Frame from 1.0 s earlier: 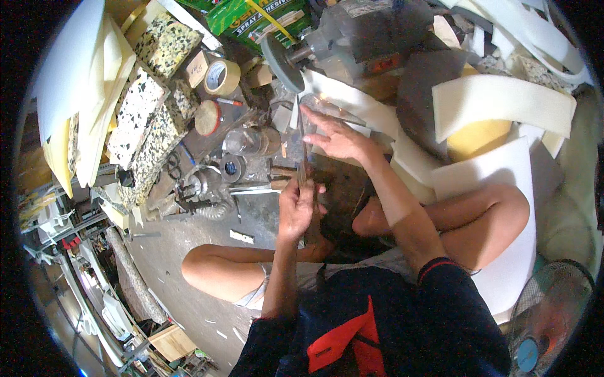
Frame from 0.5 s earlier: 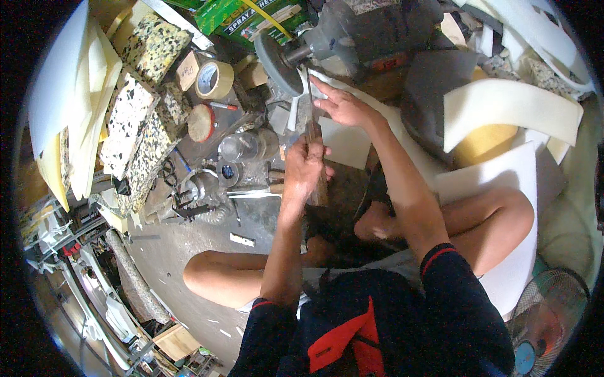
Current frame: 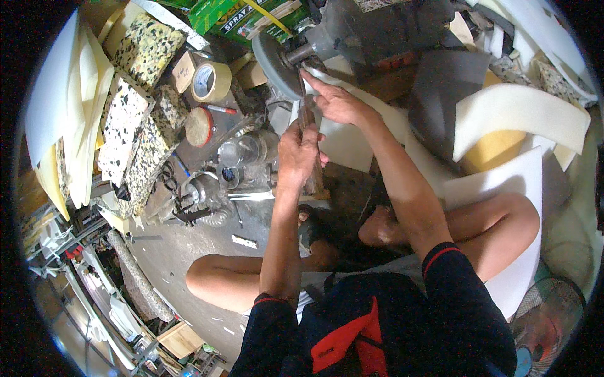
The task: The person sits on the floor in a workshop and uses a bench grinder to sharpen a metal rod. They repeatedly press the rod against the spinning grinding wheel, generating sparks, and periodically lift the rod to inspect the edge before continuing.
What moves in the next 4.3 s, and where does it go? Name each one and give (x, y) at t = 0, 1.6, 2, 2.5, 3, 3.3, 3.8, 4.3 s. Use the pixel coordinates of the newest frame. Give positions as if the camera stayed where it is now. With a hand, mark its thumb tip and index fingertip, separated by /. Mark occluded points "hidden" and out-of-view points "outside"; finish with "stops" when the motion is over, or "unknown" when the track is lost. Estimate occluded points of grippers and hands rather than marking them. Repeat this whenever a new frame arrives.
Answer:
long narrow metal blade with wooden handle: (308, 118) (309, 188) (317, 121) (309, 110) (308, 110) (307, 128) (309, 153) (298, 198)
left hand: (312, 122)/(313, 126) (317, 205)/(319, 196) (322, 129)/(325, 131) (312, 111)/(317, 119) (312, 113)/(317, 122) (314, 138)/(318, 138) (317, 170)/(321, 165) (306, 209)/(310, 199)
right hand: (317, 98)/(302, 70) (327, 146)/(305, 116) (332, 110)/(316, 77) (318, 115)/(307, 74) (313, 116)/(306, 75) (319, 123)/(307, 81) (325, 124)/(308, 87) (324, 156)/(307, 123)

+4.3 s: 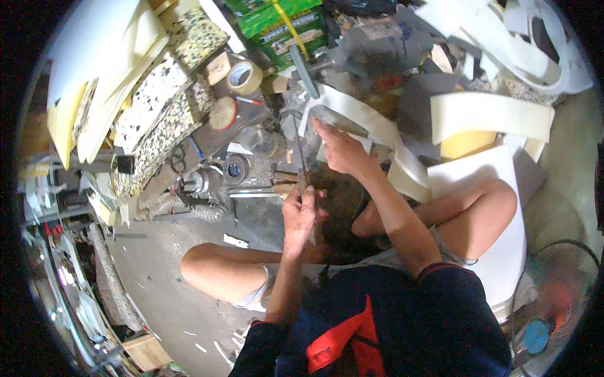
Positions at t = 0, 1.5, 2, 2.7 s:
long narrow metal blade with wooden handle: (305, 177) (237, 201) (237, 200) (245, 206)
left hand: (312, 185)/(314, 182) (175, 188)/(178, 187) (170, 194)/(176, 179) (171, 208)/(172, 182)
right hand: (330, 147)/(320, 119) (298, 204)/(281, 180) (294, 206)/(286, 179) (310, 207)/(295, 186)

